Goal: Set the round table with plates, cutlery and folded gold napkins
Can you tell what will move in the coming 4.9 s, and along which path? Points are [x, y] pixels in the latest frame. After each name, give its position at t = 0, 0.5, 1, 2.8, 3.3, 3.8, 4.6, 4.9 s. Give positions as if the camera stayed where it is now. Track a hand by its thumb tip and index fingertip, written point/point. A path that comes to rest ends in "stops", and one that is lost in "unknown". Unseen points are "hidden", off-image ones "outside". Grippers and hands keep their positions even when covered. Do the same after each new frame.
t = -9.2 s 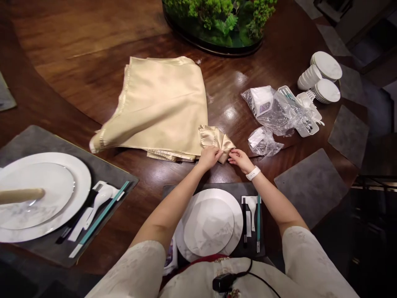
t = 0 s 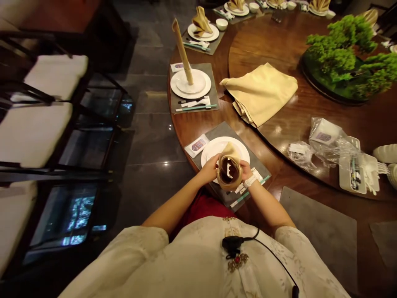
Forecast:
gold satin napkin: [229, 168] [229, 160] [226, 160] [228, 162] stops
large white plate: outside outside outside outside outside outside [367, 244] [332, 248]
left hand: [228, 170]/[229, 157] [225, 164]/[219, 150] [219, 165]/[218, 157] unknown

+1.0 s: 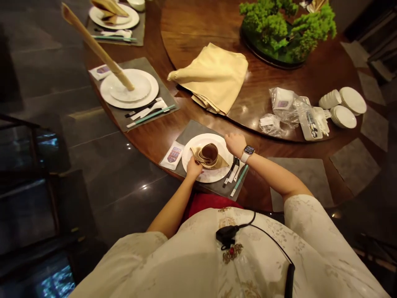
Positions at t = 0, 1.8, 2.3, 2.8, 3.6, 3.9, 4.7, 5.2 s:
large white plate: [354, 100] [354, 100] [354, 100] [344, 112] [333, 172] [314, 186] [300, 183] [295, 183]
right hand: [228, 141]/[227, 141] [302, 140]/[298, 142] [344, 123]/[339, 126] [341, 123]/[338, 124] [331, 186]/[327, 179] [311, 198]/[309, 193] [312, 192]/[313, 192] [309, 191]/[309, 190]

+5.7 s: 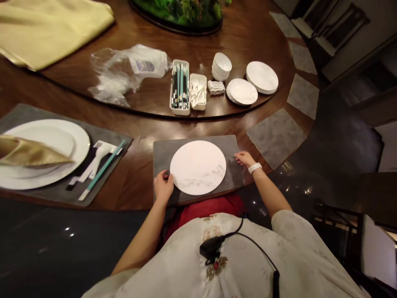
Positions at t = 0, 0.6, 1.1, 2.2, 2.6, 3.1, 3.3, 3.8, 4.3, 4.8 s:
small white plate: [243, 91] [242, 92] [211, 139] [200, 166] stops
small white bowl: [223, 63] [223, 63] [223, 63] [223, 63] [223, 63] [222, 62] [226, 46] [123, 147] outside outside
small white bowl: hidden hidden hidden hidden hidden [222, 69] [224, 52] [132, 151] outside outside
left hand: [171, 174]/[166, 170] [184, 166]/[178, 168] [181, 165]/[181, 164] [183, 176]/[180, 173] [177, 178]/[174, 179] unknown
right hand: [234, 154]/[236, 155] [250, 104]/[251, 103] [227, 147]/[229, 147] [218, 145]/[224, 145] [229, 68]/[232, 68] [231, 65]/[229, 65] [226, 57]/[227, 60] [135, 134]/[149, 139] outside outside

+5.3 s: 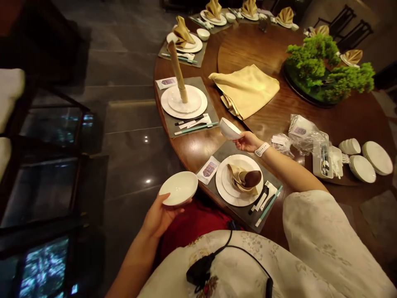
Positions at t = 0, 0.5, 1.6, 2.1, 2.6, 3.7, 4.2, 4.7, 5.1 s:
small white bowl: [230, 129] [232, 137] [233, 146] stops
small white bowl: [178, 189] [161, 159] [210, 123] [212, 89] [201, 92] hidden hidden hidden hidden
left hand: [173, 194]/[177, 183] [134, 143]/[152, 143] [185, 96]/[192, 100] [143, 88]/[150, 101] [142, 92]/[147, 104] outside outside outside/[391, 296] [367, 188]/[354, 179]
right hand: [235, 139]/[233, 136] [231, 144]/[234, 143] [206, 113]/[206, 114] [208, 89]/[210, 86] [201, 86]/[203, 87] [230, 273]/[228, 268] outside outside [396, 242]/[389, 236]

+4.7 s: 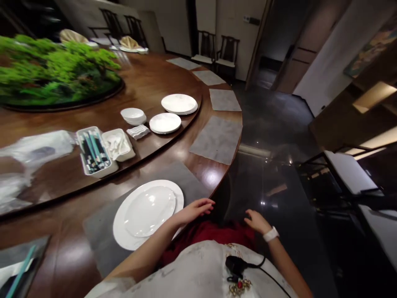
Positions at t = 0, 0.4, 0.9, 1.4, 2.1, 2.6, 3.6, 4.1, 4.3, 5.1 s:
small white plate: [165, 123] [165, 123] [160, 124] [164, 124] [190, 148] [199, 153] [219, 133] stops
large white plate: [179, 103] [179, 103] [179, 103] [177, 105] [202, 111] [218, 135] [218, 139] stops
left hand: [212, 206]/[213, 203] [175, 130]/[157, 133] [162, 136]/[150, 143] [169, 139]/[168, 140] [194, 166]/[192, 166] [203, 172]/[200, 173] [215, 146]/[213, 148] [209, 150]/[204, 151] [206, 150]/[202, 154] [204, 150]/[200, 154]
right hand: [247, 211]/[244, 207] [217, 148]/[214, 147] [201, 119]/[200, 119] [191, 106]/[194, 106] [213, 121]/[210, 118] [229, 142]/[226, 140] [232, 143]/[235, 143] [229, 133]/[229, 132] [228, 133]/[228, 133] [222, 126]/[221, 125]

